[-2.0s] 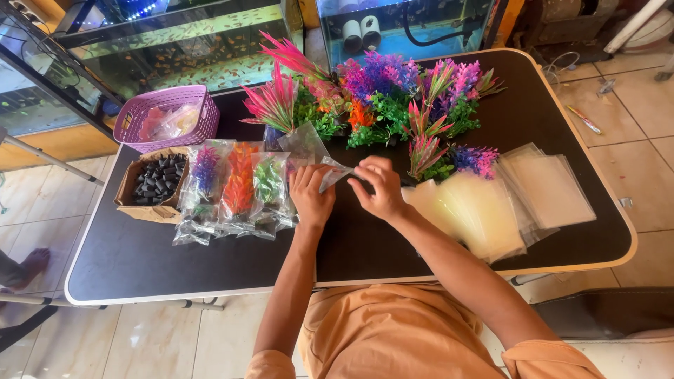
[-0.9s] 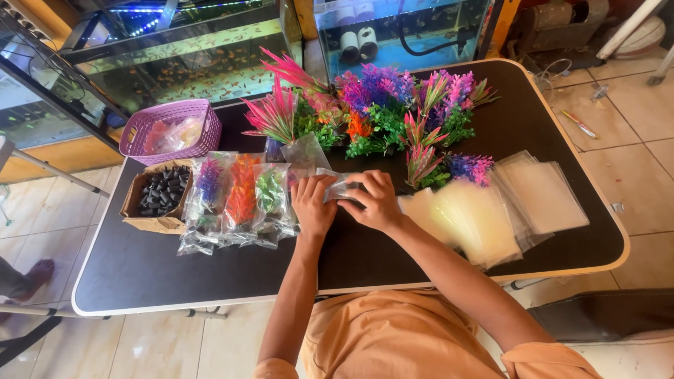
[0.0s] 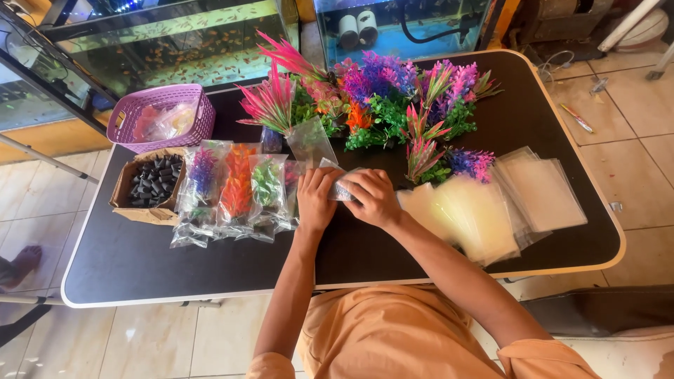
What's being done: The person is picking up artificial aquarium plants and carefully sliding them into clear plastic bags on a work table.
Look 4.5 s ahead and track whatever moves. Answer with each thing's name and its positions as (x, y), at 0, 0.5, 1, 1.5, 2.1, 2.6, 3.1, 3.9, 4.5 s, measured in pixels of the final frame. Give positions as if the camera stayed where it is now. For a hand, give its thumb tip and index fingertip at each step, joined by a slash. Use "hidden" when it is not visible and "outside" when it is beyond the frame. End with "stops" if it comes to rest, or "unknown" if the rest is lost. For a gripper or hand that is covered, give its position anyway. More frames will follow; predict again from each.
small green artificial plant: (365, 139) (365, 139) (365, 139) (365, 139) (365, 139) (365, 139) (365, 139) (355, 157) (373, 152)
left hand: (330, 187)/(342, 174) (334, 189)/(344, 175) (336, 195)/(346, 173) (333, 197)/(351, 173) (331, 196)/(348, 173) (327, 180)/(327, 164) (339, 179)/(324, 161) (330, 178)/(320, 161) (328, 176)/(316, 159)
right hand: (341, 189)/(342, 186) (340, 192)/(343, 197) (341, 194)/(333, 191) (339, 202)/(337, 198) (330, 226)/(332, 203) (362, 163)/(357, 155) (352, 177)/(361, 157) (359, 174)/(368, 137) (362, 161)/(368, 143)

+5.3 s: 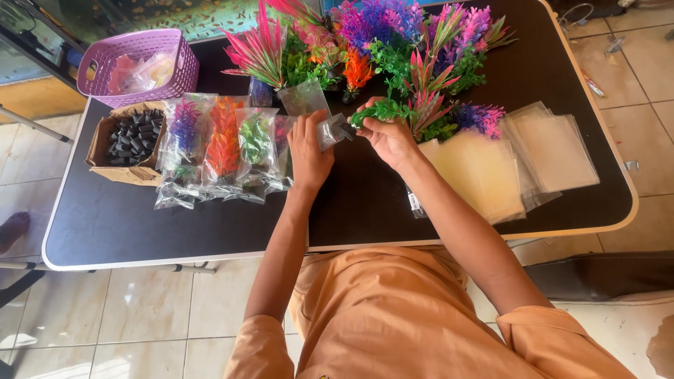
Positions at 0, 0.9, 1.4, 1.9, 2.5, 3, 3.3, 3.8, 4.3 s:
clear plastic bag: (313, 114) (312, 112) (312, 112) (318, 114) (321, 118) (338, 137) (342, 138) (341, 138) (344, 147)
small green artificial plant: (377, 113) (368, 113) (363, 120) (357, 119) (350, 125) (342, 132) (348, 125) (342, 130) (327, 124)
left hand: (334, 141)/(325, 113) (346, 134)/(334, 117) (348, 137)/(337, 119) (350, 138)/(338, 122) (347, 138)/(335, 118) (350, 140)/(340, 114) (351, 139)/(342, 113) (350, 138)/(342, 113) (337, 131)/(330, 110)
right hand: (362, 120)/(367, 105) (351, 127)/(358, 102) (354, 127)/(356, 111) (353, 129)/(365, 88) (362, 127)/(354, 102) (355, 126)/(351, 117) (362, 115)/(361, 111) (356, 121)/(355, 118) (354, 126)/(356, 106)

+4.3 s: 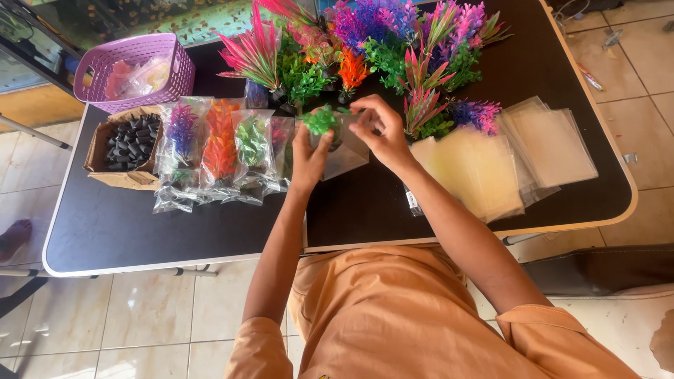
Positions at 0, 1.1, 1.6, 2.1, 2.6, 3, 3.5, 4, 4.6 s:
clear plastic bag: (340, 146) (348, 145) (352, 148) (358, 153) (362, 160) (361, 157) (358, 151) stops
small green artificial plant: (321, 124) (334, 122) (337, 124) (340, 129) (341, 128) (339, 124) (338, 125) (343, 136) (336, 123)
left hand: (333, 130)/(325, 110) (324, 131)/(321, 119) (326, 130)/(317, 120) (335, 135)/(324, 134) (329, 137)/(336, 135) (338, 138)/(335, 138) (332, 134)/(329, 130) (346, 143)/(344, 129) (343, 139)/(310, 99)
right hand: (349, 125)/(351, 105) (351, 122)/(358, 118) (351, 126)/(356, 117) (354, 122)/(356, 113) (351, 123)/(350, 110) (350, 123)/(349, 106) (355, 119)/(352, 108) (352, 123)/(348, 116) (356, 116)/(355, 114)

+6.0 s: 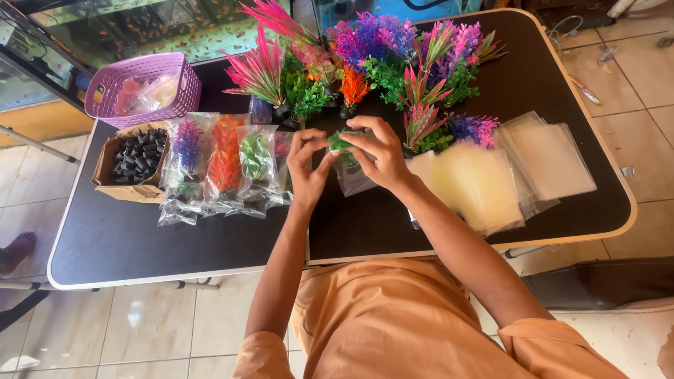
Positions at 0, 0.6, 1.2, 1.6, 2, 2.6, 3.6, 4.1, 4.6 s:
clear plastic bag: (352, 167) (347, 182) (352, 175) (352, 176) (353, 163) (344, 175) (326, 120) (297, 97) (326, 84)
small green artificial plant: (341, 148) (338, 162) (340, 156) (340, 151) (342, 149) (339, 155) (316, 111) (320, 143) (336, 138)
left hand: (337, 147)/(332, 142) (336, 151)/(326, 153) (344, 154)/(330, 155) (342, 153)/(328, 155) (343, 158)/(327, 150) (339, 153)/(327, 152) (331, 65)/(321, 71) unknown
right hand: (349, 143)/(340, 136) (345, 146)/(346, 147) (343, 148)/(347, 131) (334, 175)/(334, 119) (352, 164)/(334, 125) (341, 181)/(330, 126) (346, 177)/(331, 131) (341, 175)/(329, 149) (342, 160)/(338, 148)

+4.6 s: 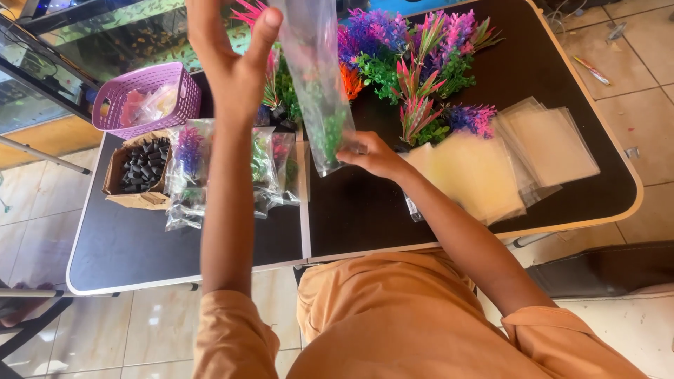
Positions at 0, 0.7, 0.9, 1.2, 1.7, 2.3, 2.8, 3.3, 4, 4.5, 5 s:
clear plastic bag: (316, 84) (331, 96) (332, 103) (338, 105) (341, 139) (343, 149) (345, 146) (344, 150) (335, 135) (324, 134) (317, 144)
small green artificial plant: (330, 137) (346, 150) (347, 157) (343, 150) (349, 151) (348, 155) (350, 152) (346, 156) (336, 142) (324, 146) (320, 151)
right hand: (337, 159)/(332, 147) (348, 138)/(342, 117) (362, 125)/(353, 115) (362, 117)/(361, 119) (360, 119)/(361, 120) (360, 120)/(359, 122) (358, 121)/(360, 112) (362, 124)/(349, 116) (335, 147)/(341, 118) (330, 158)/(321, 133) (334, 157)/(326, 139)

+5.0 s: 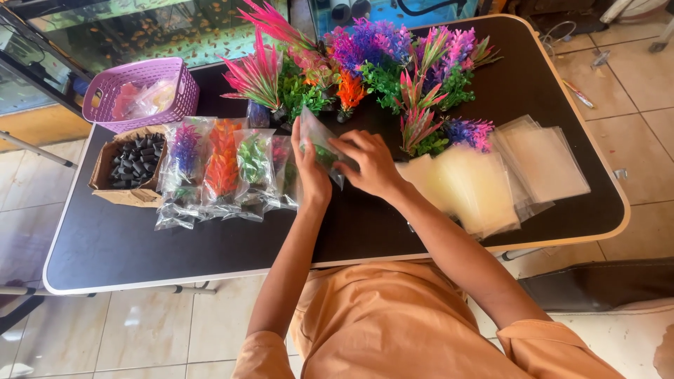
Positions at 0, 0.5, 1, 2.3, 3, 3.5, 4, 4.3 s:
clear plastic bag: (321, 147) (315, 145) (348, 159) (354, 158) stops
small green artificial plant: (323, 155) (311, 149) (342, 156) hidden hidden hidden hidden hidden
left hand: (306, 137)/(294, 116) (334, 144)/(289, 114) (333, 146)/(329, 114) (353, 147)/(343, 135) (357, 149)/(346, 137) stops
right hand: (337, 161)/(330, 143) (325, 186)/(327, 161) (346, 139)/(343, 128) (362, 135)/(363, 153) stops

